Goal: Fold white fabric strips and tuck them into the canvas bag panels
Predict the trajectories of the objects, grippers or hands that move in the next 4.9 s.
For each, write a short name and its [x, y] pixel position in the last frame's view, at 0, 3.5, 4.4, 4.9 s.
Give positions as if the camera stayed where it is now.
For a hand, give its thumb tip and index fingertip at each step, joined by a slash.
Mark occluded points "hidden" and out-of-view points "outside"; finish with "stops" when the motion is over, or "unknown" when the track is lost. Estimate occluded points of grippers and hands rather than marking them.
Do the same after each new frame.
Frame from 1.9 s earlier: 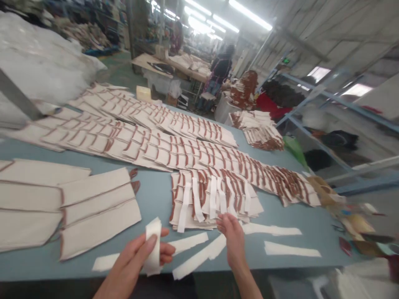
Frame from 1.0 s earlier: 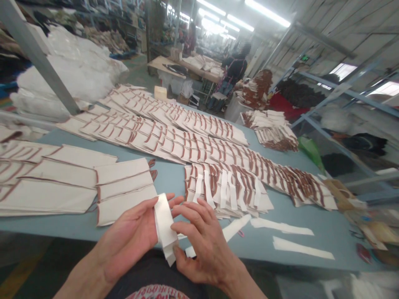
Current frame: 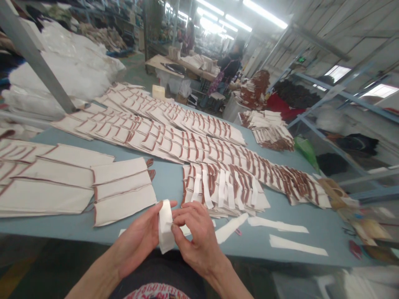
white fabric strip: hidden [257, 162] [254, 179] [255, 184]
right hand: [178, 223]/[175, 230] [262, 154]/[260, 156] [258, 175]/[255, 179] [257, 180]/[254, 184]

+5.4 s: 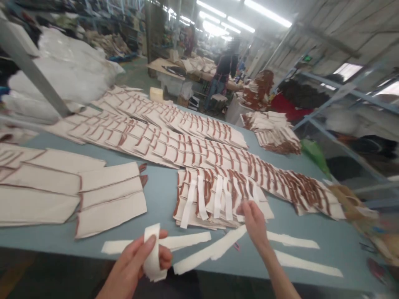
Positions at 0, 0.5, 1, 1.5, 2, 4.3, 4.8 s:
bunch of white fabric strips: [153, 252] [128, 250] [118, 252] [124, 260] [114, 291] hidden hidden
white fabric strip: hidden hidden hidden hidden [144, 255] [180, 134] [172, 150]
left hand: [154, 234]/[159, 235] [120, 224]/[136, 207] [113, 227]/[129, 216] [122, 234]/[137, 224] [117, 253]/[144, 258] unknown
right hand: [243, 201]/[240, 209] [152, 270]/[149, 257] [139, 275]/[112, 280] [138, 279]/[124, 294] [148, 252]/[143, 260] [180, 124]/[182, 126] [167, 155]/[168, 158]

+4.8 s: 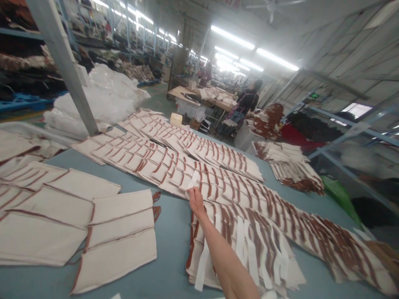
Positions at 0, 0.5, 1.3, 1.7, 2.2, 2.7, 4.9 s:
white fabric strip: hidden hidden hidden hidden hidden outside [191, 143]
right hand: [189, 187]/[189, 190] [186, 215]/[185, 218] outside outside outside outside [194, 137]/[194, 142]

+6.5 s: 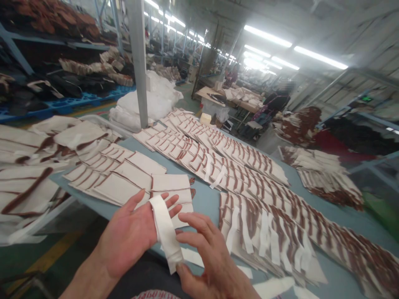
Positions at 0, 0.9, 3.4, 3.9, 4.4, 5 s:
bunch of white fabric strips: [165, 231] [161, 224] hidden hidden [178, 207] [165, 215]
white fabric strip: hidden hidden [224, 156] [216, 167] [215, 170] [215, 170]
right hand: [187, 258]/[177, 239] [175, 242]/[169, 243] [230, 152]/[229, 154] [217, 169]/[217, 171] [215, 178]/[213, 177] [191, 239]/[192, 220]

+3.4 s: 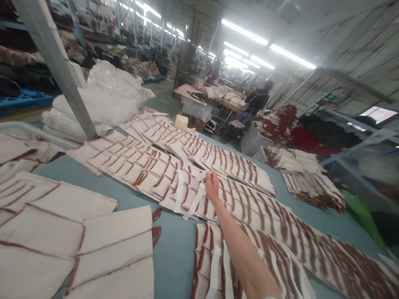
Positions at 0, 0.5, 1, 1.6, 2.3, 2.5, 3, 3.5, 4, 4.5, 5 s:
white fabric strip: [201, 176] [189, 193] [188, 199] stops
right hand: [206, 172]/[206, 173] [188, 199]/[190, 200] [171, 246]/[170, 238] unknown

